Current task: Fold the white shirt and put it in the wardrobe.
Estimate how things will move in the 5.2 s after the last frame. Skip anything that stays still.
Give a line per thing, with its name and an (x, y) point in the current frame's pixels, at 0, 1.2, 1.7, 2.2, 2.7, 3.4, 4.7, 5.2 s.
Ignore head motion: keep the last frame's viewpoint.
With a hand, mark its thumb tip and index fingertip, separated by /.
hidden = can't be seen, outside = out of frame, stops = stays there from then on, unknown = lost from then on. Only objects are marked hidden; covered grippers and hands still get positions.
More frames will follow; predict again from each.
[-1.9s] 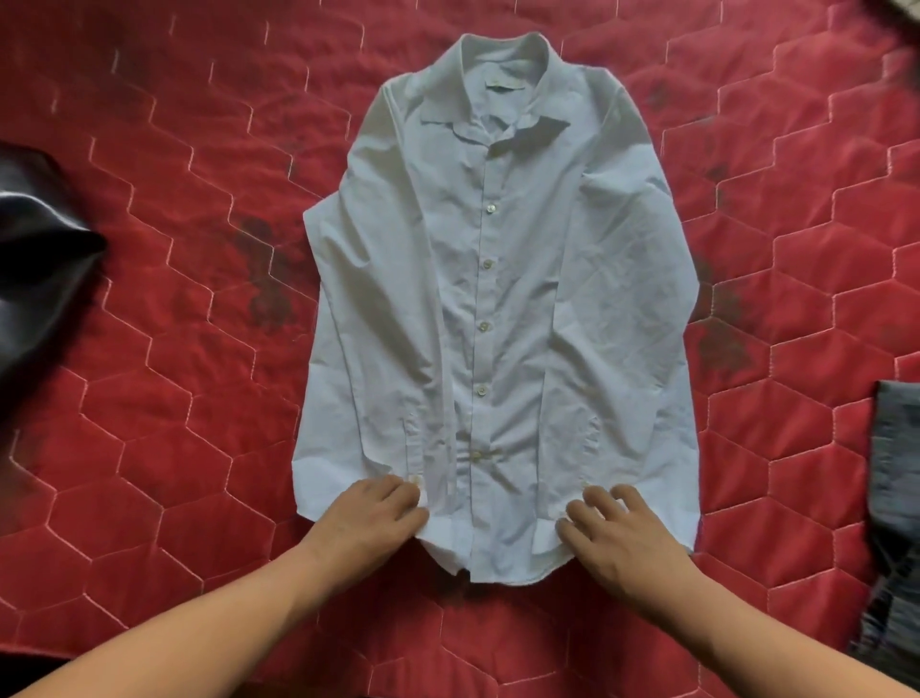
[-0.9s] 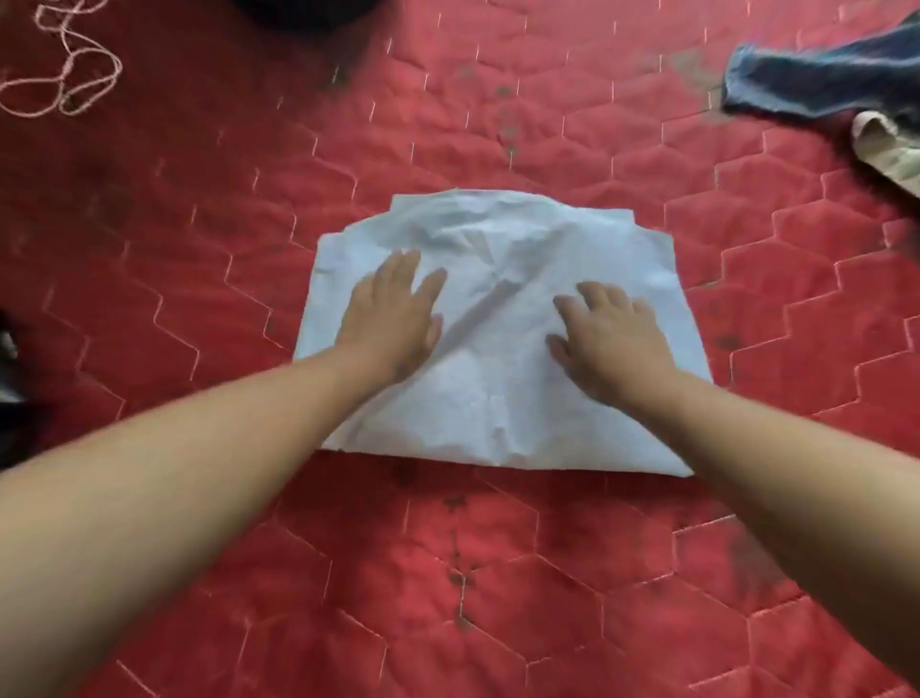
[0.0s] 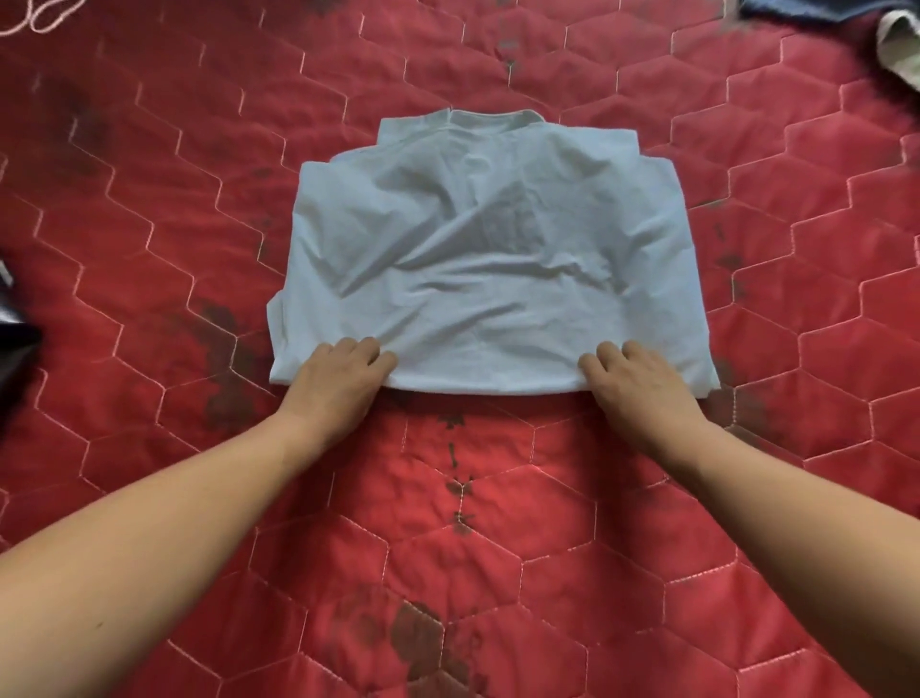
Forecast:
white shirt: (492, 259) (491, 499) (490, 493) (482, 492) (486, 504) (607, 490) (592, 484) (598, 494)
left hand: (353, 381)/(370, 372) (460, 431)/(450, 371) (448, 421)/(434, 361) (395, 448)/(372, 389) (325, 551)/(342, 513) (637, 548)/(613, 497) (555, 578)/(541, 500) (525, 631)/(514, 552)
right hand: (625, 390)/(608, 381) (516, 438)/(524, 375) (524, 434)/(533, 371) (513, 483)/(519, 414) (503, 523)/(507, 460) (672, 482)/(682, 422) (624, 564)/(632, 498) (664, 605)/(685, 541)

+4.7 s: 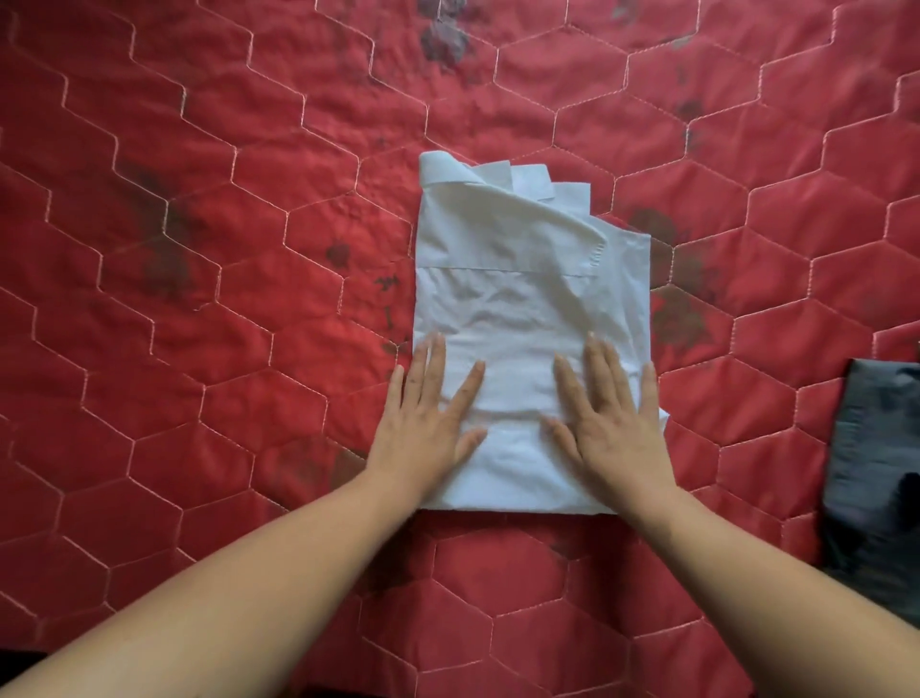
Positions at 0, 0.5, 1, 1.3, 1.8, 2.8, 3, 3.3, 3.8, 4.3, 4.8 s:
white shirt: (525, 345) (527, 352) (535, 353) (537, 273) (533, 243) (524, 247) (529, 249) (523, 291) (473, 162) (493, 265) (498, 268)
left hand: (482, 428)/(475, 361) (451, 471)/(444, 405) (437, 483)/(455, 459) (401, 246)/(445, 266) (503, 288)/(503, 227) (471, 209)/(432, 144) (468, 192)/(451, 163) (455, 236)/(469, 211) (361, 197)/(385, 161) (427, 279)/(435, 239) (464, 297)/(451, 235)
right hand: (550, 417)/(564, 360) (582, 450)/(609, 396) (614, 478)/(597, 451) (725, 218)/(634, 271) (520, 285)/(525, 230) (533, 230)/(555, 168) (539, 213)/(548, 149) (563, 266)/(576, 236) (577, 194)/(576, 174) (507, 275)/(517, 263) (503, 288)/(529, 230)

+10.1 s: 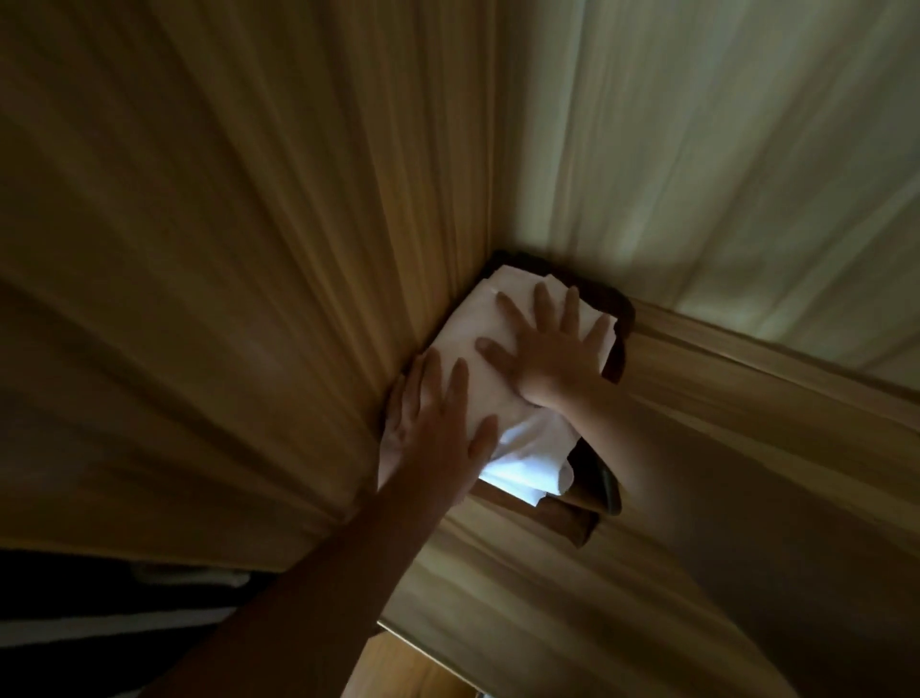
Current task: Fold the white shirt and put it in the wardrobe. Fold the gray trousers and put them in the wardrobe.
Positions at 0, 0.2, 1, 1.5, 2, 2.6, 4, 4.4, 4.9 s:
left hand: (491, 415)/(454, 362) (493, 420)/(455, 373) (427, 580)/(408, 508) outside outside unknown
right hand: (482, 338)/(505, 290) (481, 340)/(500, 294) (538, 516)/(561, 461) outside outside outside outside outside outside

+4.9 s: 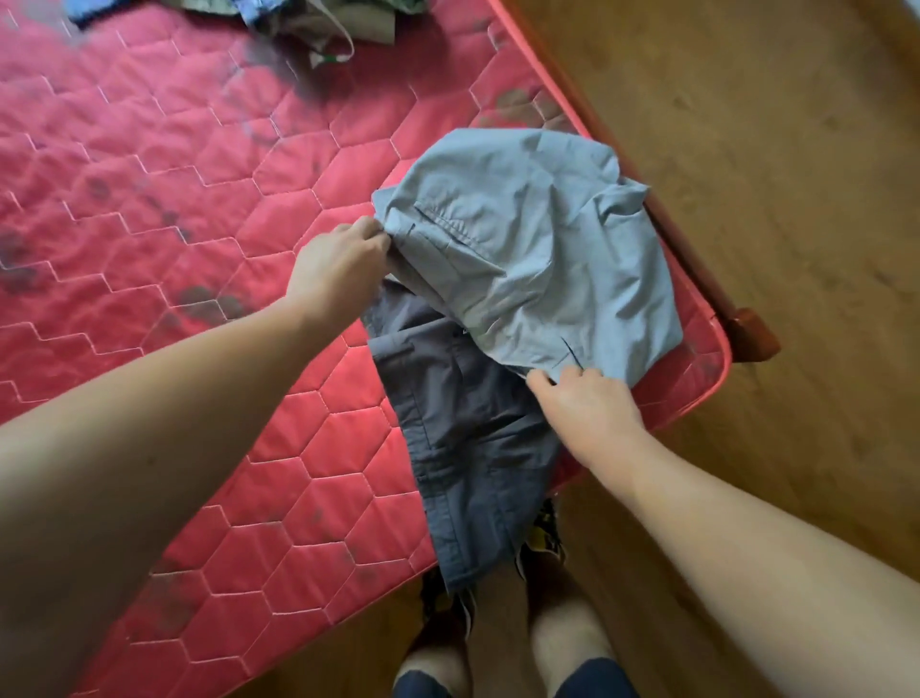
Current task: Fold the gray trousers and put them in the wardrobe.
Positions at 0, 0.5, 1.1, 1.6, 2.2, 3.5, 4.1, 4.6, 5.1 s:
light gray trousers: (529, 248) (360, 202) hidden hidden hidden hidden hidden hidden hidden
left hand: (369, 263)/(367, 260) outside unknown
right hand: (576, 404)/(552, 375) outside unknown

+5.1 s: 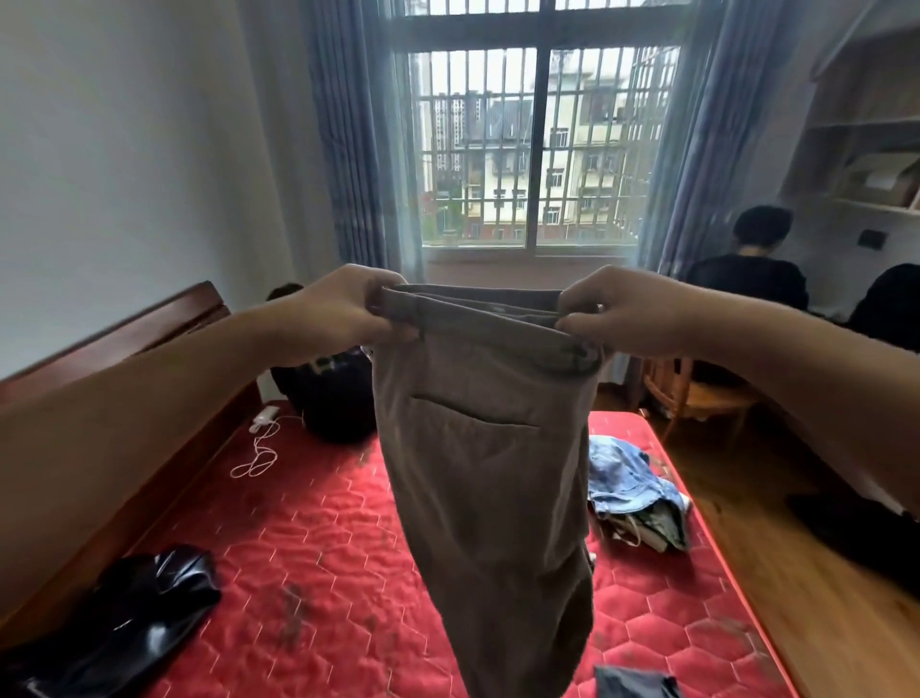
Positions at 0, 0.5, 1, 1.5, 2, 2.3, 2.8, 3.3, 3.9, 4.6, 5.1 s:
light gray trousers: (492, 504) (487, 542) (489, 535) (473, 474) (508, 510) (556, 482) (642, 512) (566, 518) (511, 555) (405, 493) (454, 550)
left hand: (413, 337)/(420, 325) (454, 387)/(467, 359) (495, 392)/(511, 374) (455, 310)/(466, 309) (407, 323)/(424, 314) (455, 304)/(466, 288) (634, 306)/(619, 283) (543, 268)/(559, 261) (424, 403)/(424, 372) (334, 270)/(327, 269) (415, 451)/(407, 444)
right hand: (560, 321)/(574, 345) (533, 350)/(544, 366) (526, 385)/(521, 353) (577, 499)/(549, 524) (566, 472)/(549, 457) (599, 440)/(633, 439) (610, 350)/(597, 344) (600, 510)/(597, 506) (515, 311)/(528, 324) (561, 268)/(553, 262) (498, 442)/(507, 445)

